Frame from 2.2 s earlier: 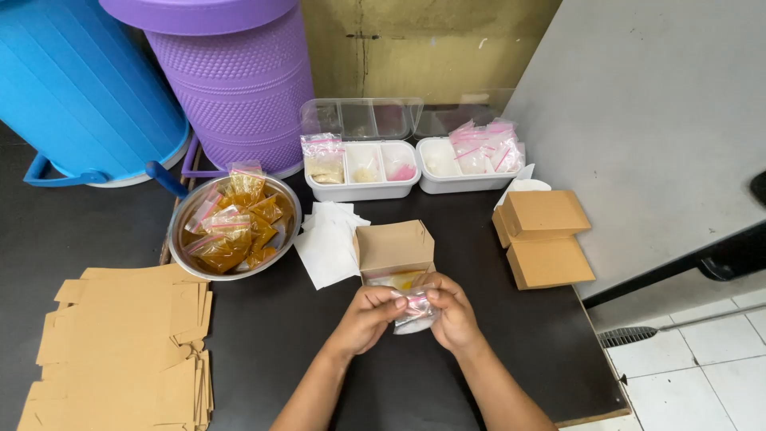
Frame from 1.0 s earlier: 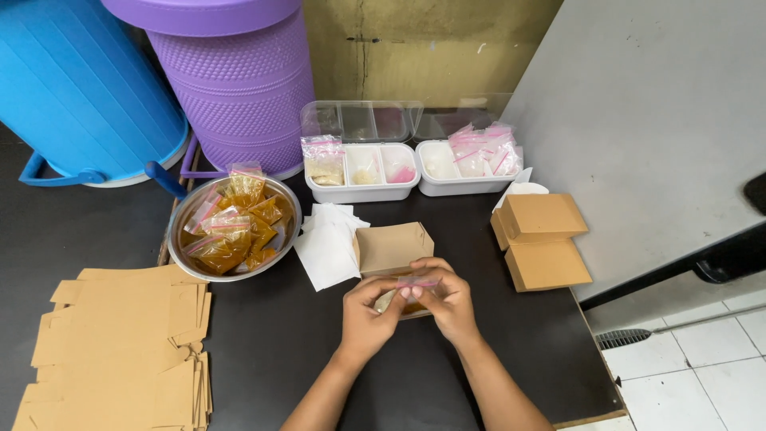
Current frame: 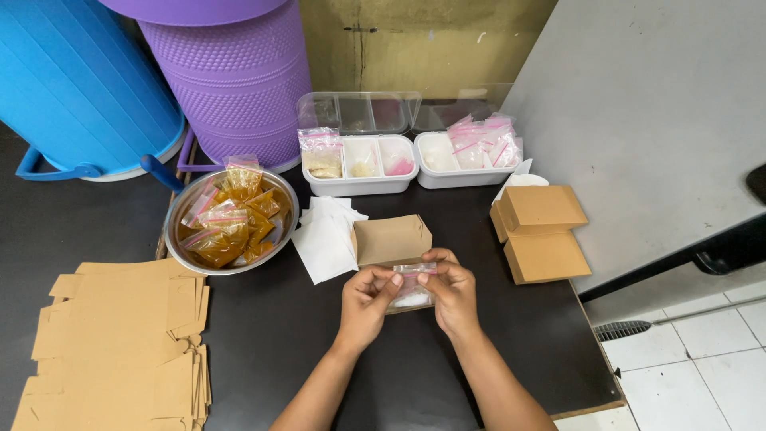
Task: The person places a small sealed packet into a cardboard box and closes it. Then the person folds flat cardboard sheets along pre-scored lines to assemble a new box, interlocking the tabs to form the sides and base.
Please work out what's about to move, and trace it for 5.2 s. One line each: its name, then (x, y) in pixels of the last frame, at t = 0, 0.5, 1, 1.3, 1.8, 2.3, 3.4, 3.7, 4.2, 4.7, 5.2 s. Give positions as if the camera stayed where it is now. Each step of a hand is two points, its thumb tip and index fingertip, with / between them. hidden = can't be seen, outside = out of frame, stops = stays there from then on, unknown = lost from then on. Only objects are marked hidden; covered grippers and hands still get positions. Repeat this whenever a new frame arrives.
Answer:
small clear zip packet of white powder: (412, 286) (407, 272) (397, 287) (398, 286) (393, 285) (393, 285) hidden hidden hidden hidden hidden
brown cardboard box with hinged lid: (394, 260) (394, 260) (394, 260) (394, 260) (394, 260) (401, 262) (400, 254) (402, 243) (401, 241) (413, 249) (427, 252)
left hand: (403, 277)/(404, 273) (390, 269)/(391, 263) (383, 282)/(386, 277) (379, 272)/(378, 254) (358, 254)/(347, 240) (370, 256)/(365, 240) (352, 266)/(351, 243) (395, 276)/(355, 230) (416, 283)/(401, 278) (377, 265)/(365, 247) (401, 271)/(387, 259)
right hand: (415, 277)/(424, 279) (419, 268)/(419, 263) (407, 284)/(407, 283) (410, 276)/(409, 273) (446, 257)/(445, 229) (438, 248)/(440, 244) (442, 290)/(435, 248) (426, 272)/(439, 251) (421, 278)/(436, 254) (426, 291)/(437, 242) (423, 279)/(428, 243)

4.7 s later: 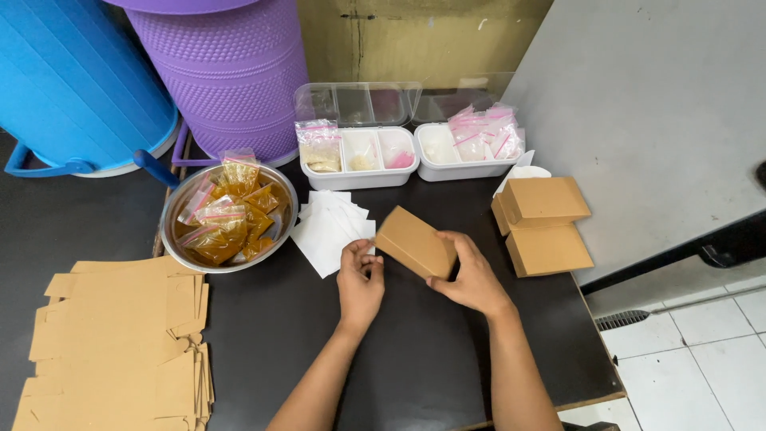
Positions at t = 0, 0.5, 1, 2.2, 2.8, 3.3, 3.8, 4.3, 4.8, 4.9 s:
brown cardboard box with hinged lid: (415, 245) (430, 248) (426, 246) (472, 281) (550, 241) (553, 242) (554, 236) stops
left hand: (379, 260)/(366, 242) (402, 266)/(389, 255) (400, 264)/(384, 251) (453, 312)/(434, 266) (538, 268)/(522, 242) (532, 276)/(521, 243) (368, 322)/(353, 297) outside outside outside
right hand: (428, 286)/(439, 237) (425, 274)/(429, 238) (424, 271)/(426, 237) (498, 303)/(517, 278) (569, 269)/(613, 261) (574, 274)/(597, 267) (419, 335)/(428, 336) outside outside/(153, 424) outside/(154, 425)

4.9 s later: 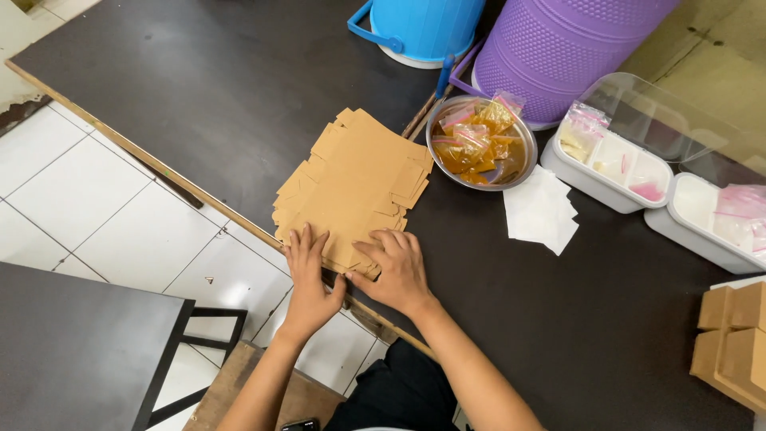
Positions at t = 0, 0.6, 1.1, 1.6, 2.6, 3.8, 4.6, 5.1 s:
flat die-cut cardboard box sheet: (353, 190) (353, 195) (352, 221) (551, 344) (585, 357) (577, 350) (580, 350) (590, 348)
left hand: (342, 280)/(328, 234) (346, 265)/(287, 237) (345, 262)/(312, 231) (355, 263)/(330, 230) (568, 270)/(582, 276) (596, 324)/(566, 277) (566, 307)/(555, 270) (591, 318)/(600, 290)
right hand: (351, 274)/(357, 246) (343, 269)/(351, 254) (403, 234)/(399, 232) (660, 297)/(647, 304) (636, 324)/(630, 313) (573, 328)/(599, 301) (594, 323)/(608, 298) (610, 304)/(607, 291)

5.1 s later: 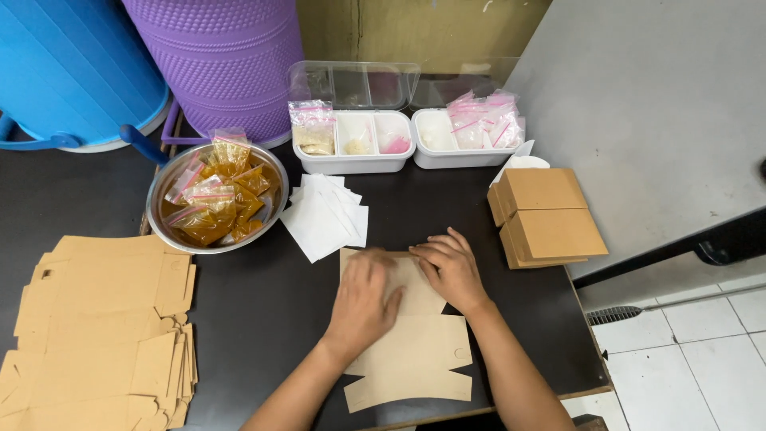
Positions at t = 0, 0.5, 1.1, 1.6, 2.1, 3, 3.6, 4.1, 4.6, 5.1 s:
flat die-cut cardboard box sheet: (405, 329) (410, 316) (407, 319) (395, 305) (396, 306) (401, 307) (399, 312) (395, 311) (397, 313) (397, 300)
left hand: (402, 291)/(393, 263) (417, 318)/(410, 285) (415, 305)/(417, 305) (397, 297)/(384, 262) (393, 297)/(370, 259) (398, 304)/(357, 260) (385, 330)/(395, 267) (382, 327)/(391, 266) (382, 296)/(378, 257) (425, 348)/(416, 332)
right hand: (419, 258)/(410, 250) (433, 266)/(430, 265) (414, 318)/(410, 278) (396, 291)/(383, 261) (397, 287)/(409, 256) (411, 287)/(433, 255) (435, 323)/(430, 255) (444, 315)/(435, 256) (441, 311)/(440, 259) (455, 257)/(448, 249)

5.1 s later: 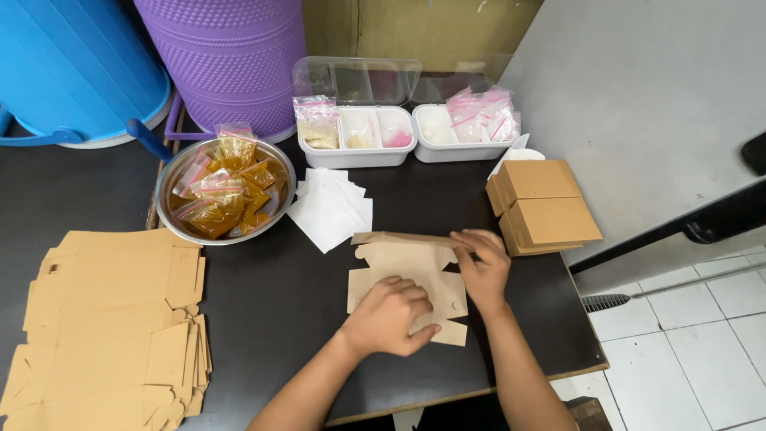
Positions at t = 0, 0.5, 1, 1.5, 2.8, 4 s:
flat die-cut cardboard box sheet: (407, 285) (403, 278) (406, 288) (410, 292) (412, 292) (430, 264)
left hand: (436, 328)/(426, 314) (438, 355)/(448, 296) (413, 289)/(418, 258) (404, 292)/(401, 265) (397, 274)/(379, 247) (391, 261)/(387, 261)
right hand: (461, 242)/(454, 235) (445, 291)/(438, 285) (441, 331)/(428, 322) (420, 293)/(414, 272) (417, 267)/(423, 243) (576, 322)/(568, 337)

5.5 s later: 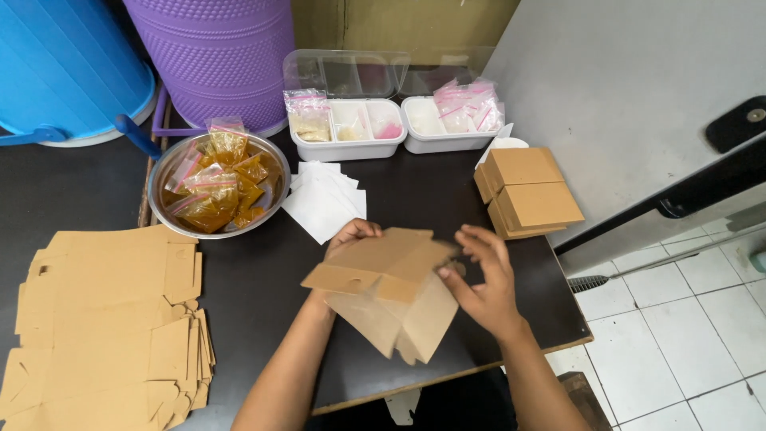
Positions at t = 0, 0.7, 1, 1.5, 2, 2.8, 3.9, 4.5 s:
flat die-cut cardboard box sheet: (385, 287) (391, 293) (391, 305) (391, 300) (415, 332) (394, 332) (417, 334) (417, 330)
left hand: (367, 243)/(372, 234) (368, 235)/(365, 230) (356, 241)/(372, 224) (368, 243)/(360, 223) (379, 272)/(383, 265) (365, 269)/(364, 273) (376, 272)/(377, 281) (381, 274)/(380, 237)
right hand: (444, 268)/(458, 231) (423, 232)/(429, 223) (433, 242)/(430, 234) (464, 230)/(465, 202) (397, 263)/(394, 267) (420, 261)/(423, 266) (422, 262)/(429, 267) (418, 257)/(420, 258)

